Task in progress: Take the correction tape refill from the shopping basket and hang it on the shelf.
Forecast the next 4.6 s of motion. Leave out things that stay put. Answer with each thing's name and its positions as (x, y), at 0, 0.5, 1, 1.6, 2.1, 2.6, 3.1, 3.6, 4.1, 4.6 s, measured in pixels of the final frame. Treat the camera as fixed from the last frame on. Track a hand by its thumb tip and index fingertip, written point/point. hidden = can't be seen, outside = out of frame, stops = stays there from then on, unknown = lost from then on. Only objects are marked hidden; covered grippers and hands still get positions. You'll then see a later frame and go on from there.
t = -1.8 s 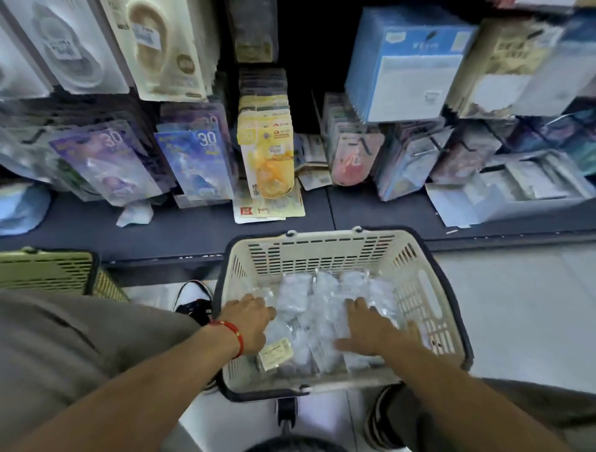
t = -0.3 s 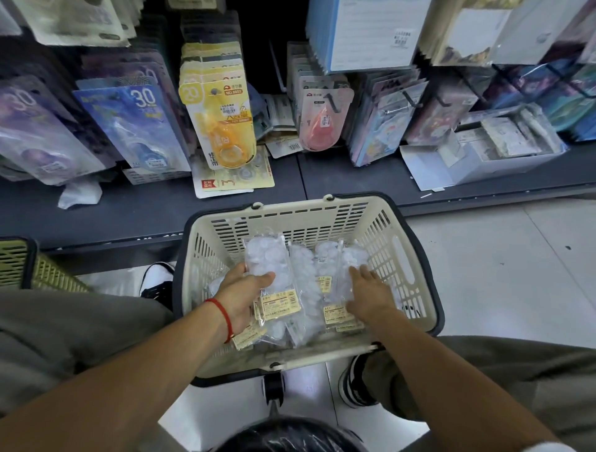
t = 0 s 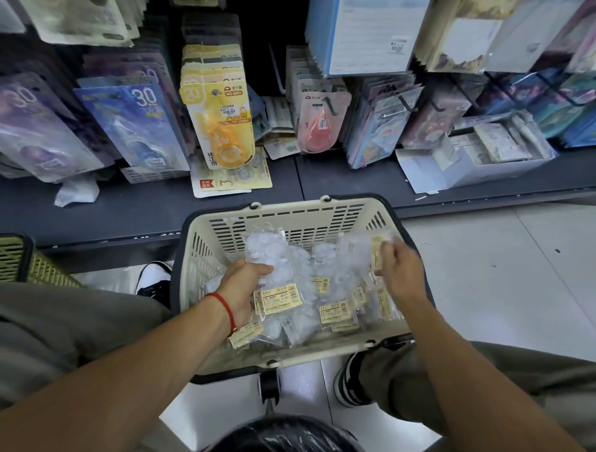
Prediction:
clear correction tape refill pack: (272, 272) (274, 266) (261, 277) (265, 270) (241, 270) (246, 261) (213, 145) outside outside outside
clear correction tape refill pack: hidden hidden hidden hidden (330, 268) (330, 255) (273, 141) outside outside outside
clear correction tape refill pack: (365, 253) (306, 245) (273, 274) (279, 271) hidden hidden hidden hidden hidden hidden
clear correction tape refill pack: hidden hidden hidden (316, 238) (255, 266) (258, 259) hidden hidden hidden hidden
left hand: (273, 268)/(267, 262) (280, 239)/(283, 248) (281, 272)/(267, 262) (271, 244)/(279, 261) (267, 263)/(247, 263) (269, 253)/(253, 251) (244, 139)/(229, 125) outside outside outside
right hand: (389, 243)/(379, 252) (319, 264)/(320, 244) (387, 303)/(376, 290) (347, 246)/(346, 227) (328, 280)/(339, 276) (349, 254)/(346, 264) (279, 139)/(297, 174) outside outside outside

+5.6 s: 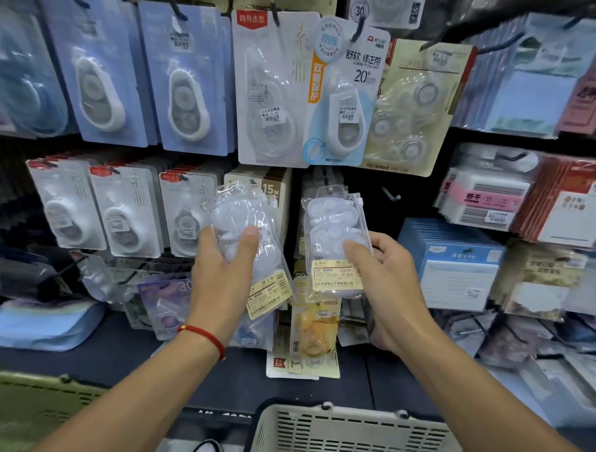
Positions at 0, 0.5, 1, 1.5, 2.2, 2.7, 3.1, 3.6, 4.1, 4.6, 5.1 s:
clear correction tape refill pack: (250, 247) (246, 245) (269, 264) (268, 262) (253, 251) (261, 253) (249, 245) (242, 240) (286, 250) (324, 245) (326, 245)
clear correction tape refill pack: hidden hidden (280, 267) (326, 267) (323, 246) hidden hidden hidden hidden hidden hidden
clear correction tape refill pack: (335, 244) (334, 238) (321, 201) hidden hidden hidden hidden hidden hidden hidden hidden
clear correction tape refill pack: hidden hidden hidden hidden (253, 251) (326, 260) (328, 248) (323, 247) (331, 208) hidden hidden
left hand: (256, 220)/(240, 231) (250, 218)/(222, 215) (291, 247)/(268, 241) (266, 238)/(264, 240) (254, 228)/(236, 228) (274, 247)/(258, 231) (255, 248)/(243, 224) (246, 245)/(224, 218) (279, 250)/(272, 219) (303, 266)/(297, 232) (305, 268)/(297, 239)
right hand: (347, 242)/(343, 237) (351, 235)/(337, 241) (307, 255)/(310, 247) (337, 246)/(334, 247) (345, 241)/(355, 225) (339, 239)/(337, 245) (347, 226)/(339, 227) (344, 223)/(339, 224) (320, 244)/(318, 242) (349, 232)/(337, 237) (347, 230)/(341, 234)

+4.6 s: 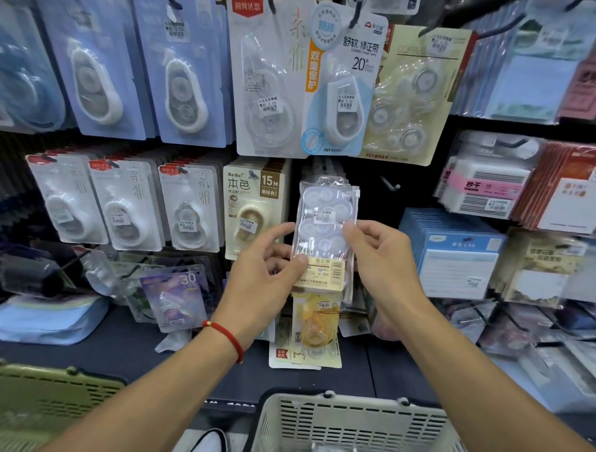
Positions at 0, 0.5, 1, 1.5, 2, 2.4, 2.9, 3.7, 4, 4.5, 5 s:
clear correction tape refill pack: (324, 235) (326, 236) (325, 204) (319, 209) stops
clear correction tape refill pack: hidden hidden hidden outside outside outside outside outside outside (309, 431) (278, 284)
clear correction tape refill pack: hidden hidden hidden hidden hidden hidden hidden outside outside (351, 392) (375, 278)
clear correction tape refill pack: hidden hidden hidden hidden hidden hidden outside (293, 447) outside hidden hidden
left hand: (303, 256)/(297, 223) (306, 259)/(297, 229) (258, 280)/(269, 219) (267, 362)/(284, 323) outside/(274, 442) outside/(286, 427) (273, 440)/(276, 439) outside/(284, 432) outside/(285, 425) (328, 416)/(306, 400) (291, 268)/(272, 249)
right hand: (348, 222)/(337, 227) (347, 220)/(340, 223) (322, 255)/(310, 214) (334, 324)/(325, 319) outside (318, 437)/(314, 426) outside outside outside (339, 422)/(350, 404) (378, 256)/(373, 260)

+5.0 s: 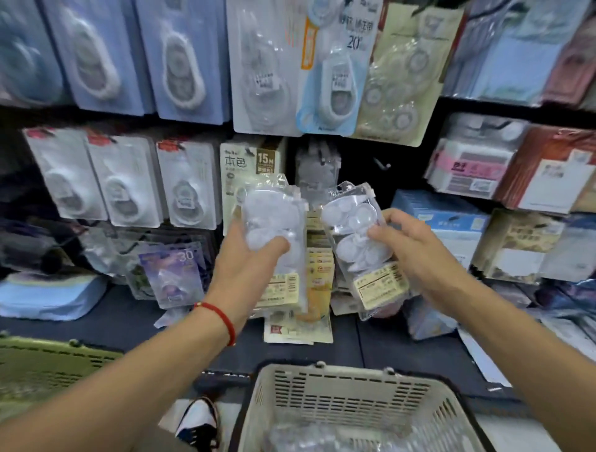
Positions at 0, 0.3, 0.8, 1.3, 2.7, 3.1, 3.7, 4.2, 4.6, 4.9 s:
clear correction tape refill pack: (273, 244) (248, 210) (240, 212) (277, 232) (245, 209) (261, 217) (242, 207) (306, 221) (320, 213) (318, 195)
clear correction tape refill pack: (364, 250) (335, 210) (323, 210) (323, 210) hidden hidden hidden hidden hidden hidden
clear correction tape refill pack: hidden hidden hidden (294, 233) (313, 187) hidden hidden hidden hidden hidden
clear correction tape refill pack: hidden hidden hidden hidden (252, 214) (313, 223) (320, 208) hidden hidden hidden
left hand: (286, 239)/(268, 222) (262, 212)/(232, 189) (255, 214)/(230, 189) (281, 206)/(280, 202) (254, 194)/(234, 197) (274, 210)/(264, 208) (244, 207)/(240, 197) (293, 233)/(291, 203) (293, 234)/(286, 197) (269, 238)/(274, 196)
right hand: (367, 228)/(362, 233) (345, 192)/(341, 194) (340, 201)/(349, 192) (301, 231)/(307, 219) (326, 217)/(337, 207) (320, 213)/(319, 213) (338, 195)/(325, 201) (322, 211)/(319, 212) (339, 195)/(331, 202) (317, 245)/(311, 208)

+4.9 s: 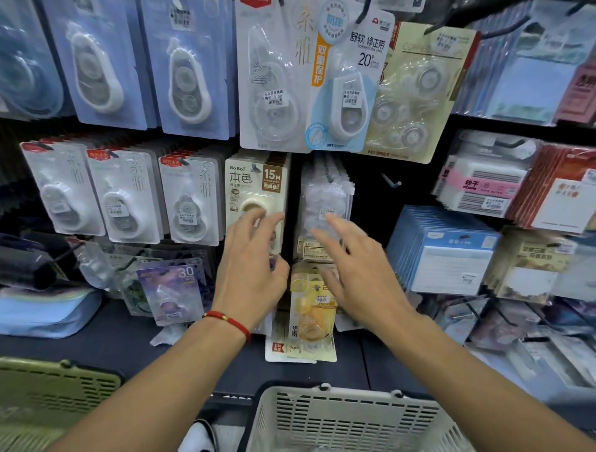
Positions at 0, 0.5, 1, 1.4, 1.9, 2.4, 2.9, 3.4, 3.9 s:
clear correction tape refill pack: hidden hidden outside outside (320, 364) (336, 241) (334, 235) (332, 215) (312, 216)
clear correction tape refill pack: hidden hidden outside outside (316, 370) (266, 244) (243, 229) (280, 240) (336, 231)
clear correction tape refill pack: hidden hidden hidden hidden hidden hidden hidden (281, 241) (378, 252)
left hand: (275, 259)/(281, 215) (280, 296)/(292, 254) outside outside (329, 381)/(318, 359) (249, 227)/(246, 217) (223, 216)/(219, 201) (263, 225)/(262, 216) (341, 236)/(328, 225)
right hand: (324, 266)/(319, 227) (342, 296)/(330, 272) outside outside (340, 362)/(340, 352) (345, 219)/(340, 230) (336, 210)/(339, 234) (330, 256)/(322, 221) (385, 235)/(382, 239)

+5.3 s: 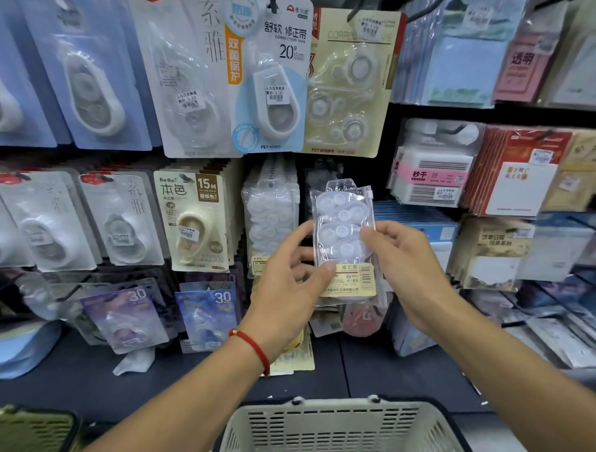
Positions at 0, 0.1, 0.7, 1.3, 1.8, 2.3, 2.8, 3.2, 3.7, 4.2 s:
clear correction tape refill pack: (345, 242) (346, 241) (321, 196) (321, 253) stops
clear correction tape refill pack: hidden hidden hidden outside outside outside outside outside (216, 434) (226, 445)
clear correction tape refill pack: hidden hidden hidden hidden hidden hidden outside (313, 445) (248, 421) (240, 446)
left hand: (331, 262)/(312, 218) (334, 261)/(313, 219) (274, 285)/(289, 227) (245, 438)/(267, 404) outside outside (209, 442)/(213, 429) (226, 437)/(229, 440) (242, 441)/(224, 419) (231, 433)/(227, 423)
right hand: (363, 226)/(353, 236) (365, 223)/(355, 231) (326, 242)/(317, 203) (308, 378)/(303, 375) outside outside outside (331, 429)/(331, 436) outside outside

